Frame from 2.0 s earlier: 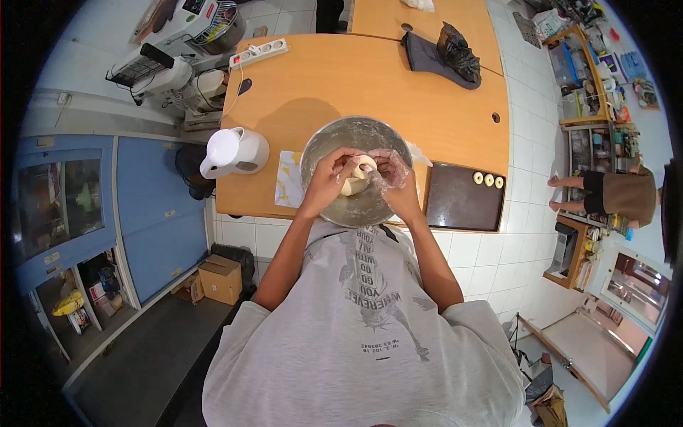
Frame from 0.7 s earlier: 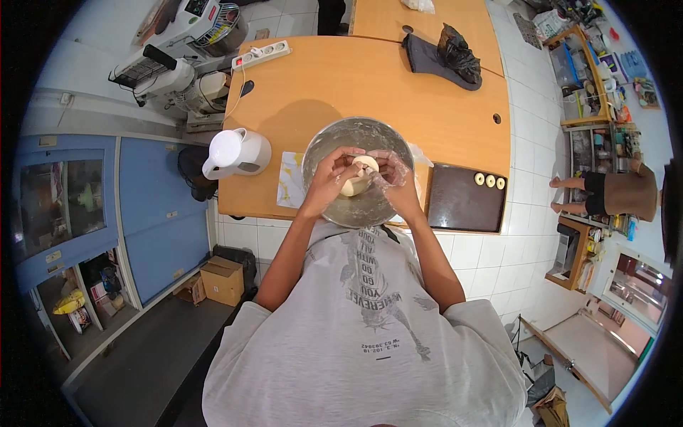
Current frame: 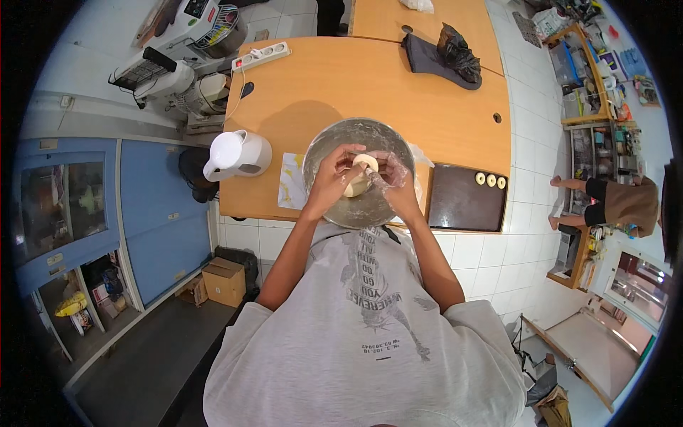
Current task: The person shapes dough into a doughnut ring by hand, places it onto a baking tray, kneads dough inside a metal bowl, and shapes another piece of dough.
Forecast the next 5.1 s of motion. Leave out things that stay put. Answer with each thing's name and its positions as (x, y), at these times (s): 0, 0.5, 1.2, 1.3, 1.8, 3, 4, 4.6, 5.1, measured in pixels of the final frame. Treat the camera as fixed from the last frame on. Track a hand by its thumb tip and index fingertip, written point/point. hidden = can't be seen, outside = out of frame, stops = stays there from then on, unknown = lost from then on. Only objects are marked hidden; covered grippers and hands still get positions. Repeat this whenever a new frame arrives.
dough ring: (365, 164) (369, 164) (383, 166) (393, 167) (421, 186) (393, 186) (391, 195) (434, 199) (477, 202)
left hand: (365, 168)/(365, 152) (359, 159)/(367, 160) (378, 165)/(378, 157) (389, 171)/(388, 160) (425, 192)/(421, 177) (385, 199)/(388, 182) (382, 203)/(387, 186) (425, 193)/(431, 189) (474, 196)/(475, 197)
right hand: (367, 172)/(369, 157) (373, 173)/(374, 161) (388, 171)/(393, 151) (397, 173)/(401, 152) (428, 192)/(428, 173) (406, 198)/(405, 180) (408, 202)/(404, 191) (458, 203)/(448, 195) (502, 206)/(493, 197)

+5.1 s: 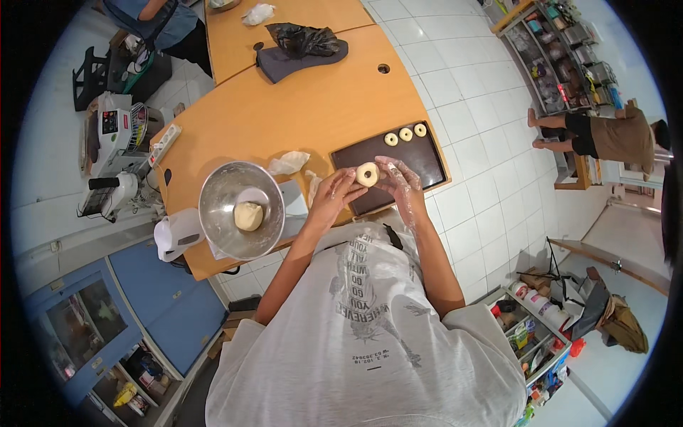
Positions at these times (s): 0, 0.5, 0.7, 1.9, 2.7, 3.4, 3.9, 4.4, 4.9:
dough ring: (367, 174) (395, 165) (389, 166) (375, 144) stops
left hand: (349, 173)/(359, 171) (378, 166)/(383, 166) (375, 165)/(380, 166) (366, 146)/(370, 146) (369, 156)/(362, 150) (372, 173)/(367, 157) stops
right hand: (391, 165)/(379, 160) (404, 163)/(395, 161) (400, 164)/(391, 163) (379, 152)/(379, 143) (381, 158)/(379, 142) (382, 175)/(380, 151) (378, 179)/(373, 160) (378, 172)/(373, 163) (378, 165)/(374, 160)

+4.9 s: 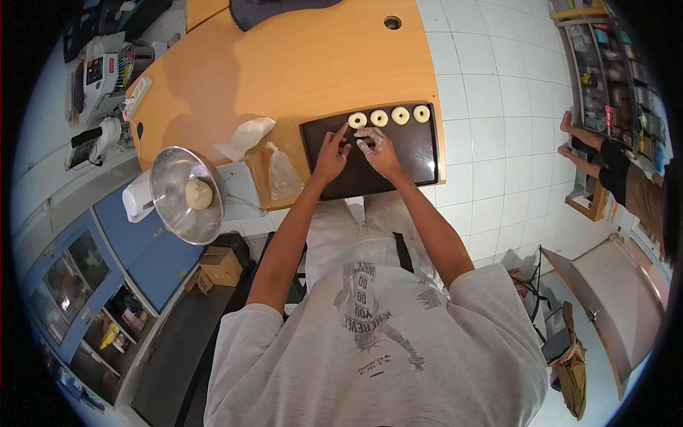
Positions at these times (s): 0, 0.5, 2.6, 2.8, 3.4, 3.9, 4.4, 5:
metal mixing bowl: (187, 195) (187, 195) (195, 189) (193, 192) (195, 189) (195, 190) (201, 186) (203, 187)
lump of dough: (198, 193) (198, 193) (215, 179) (213, 181) (211, 184) (220, 182) (209, 187) (212, 182)
left hand: (349, 147)/(347, 123) (349, 153)/(348, 129) (176, 186)/(162, 176) (175, 195)/(160, 180) (178, 197)/(163, 181) (170, 171)/(169, 159) (176, 168)/(173, 155) (180, 169)/(174, 155)
right hand: (360, 143)/(357, 136) (367, 140)/(365, 135) (218, 183)/(217, 165) (218, 177)/(215, 167) (220, 190)/(214, 174) (223, 165)/(228, 159) (215, 214)/(215, 197) (204, 184)/(205, 173)

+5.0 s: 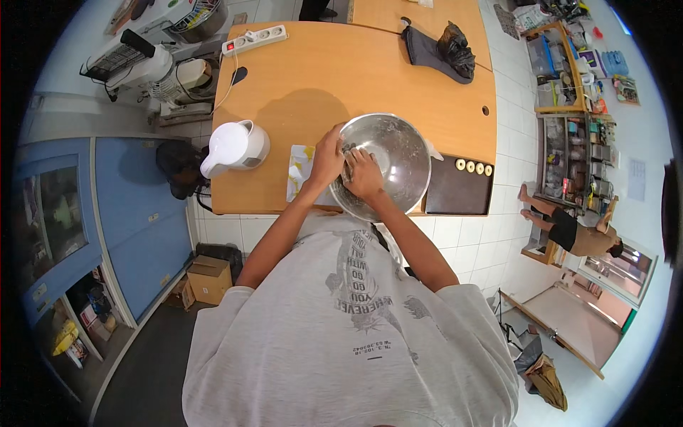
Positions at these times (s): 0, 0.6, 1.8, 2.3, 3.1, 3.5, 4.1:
lump of dough: (355, 169) (358, 169) (371, 172) (359, 176) (371, 185) (372, 189) (363, 181)
right hand: (342, 168)/(347, 157) (352, 141)/(354, 150) (348, 169)/(355, 164) (343, 177)/(350, 172) (373, 186)/(378, 184) (372, 186)/(379, 169) (356, 163)/(365, 164)

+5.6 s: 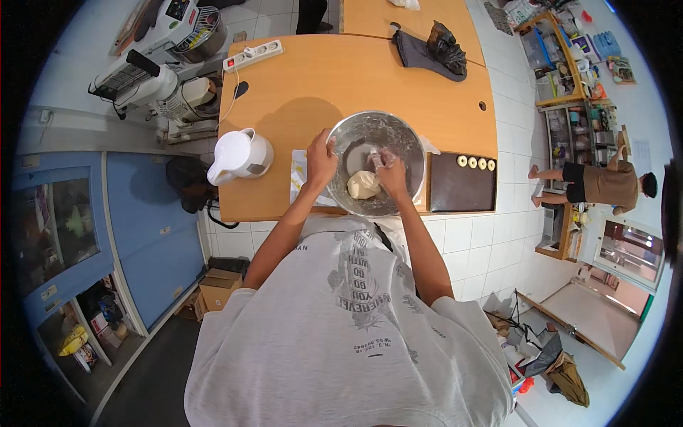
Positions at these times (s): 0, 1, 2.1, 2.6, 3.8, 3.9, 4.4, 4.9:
right hand: (373, 155)/(372, 158) (344, 155)/(351, 160) (348, 166)/(353, 163) (349, 155)/(356, 159) (352, 170)/(357, 167) (350, 178)/(356, 174) (342, 177)/(350, 181) (370, 150)/(367, 158)

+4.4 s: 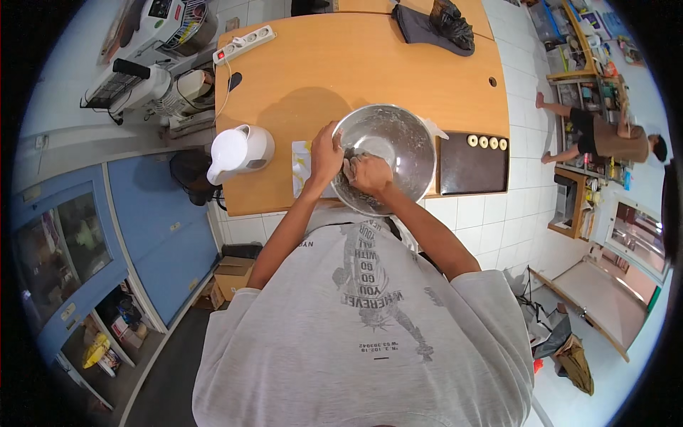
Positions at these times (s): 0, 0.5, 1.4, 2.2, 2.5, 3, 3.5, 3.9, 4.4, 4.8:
lump of dough: (363, 173) (367, 160) (376, 168) (378, 164) (381, 173) (377, 172) (374, 167) (376, 162) (379, 176) (378, 162)
right hand: (346, 165)/(356, 168) (374, 134)/(373, 142) (360, 153)/(365, 149) (375, 142)/(378, 138) (383, 153)/(387, 148) (363, 168)/(369, 161) (360, 145)/(370, 153) (374, 142)/(383, 144) (383, 184)/(374, 162) (386, 163)/(378, 143)

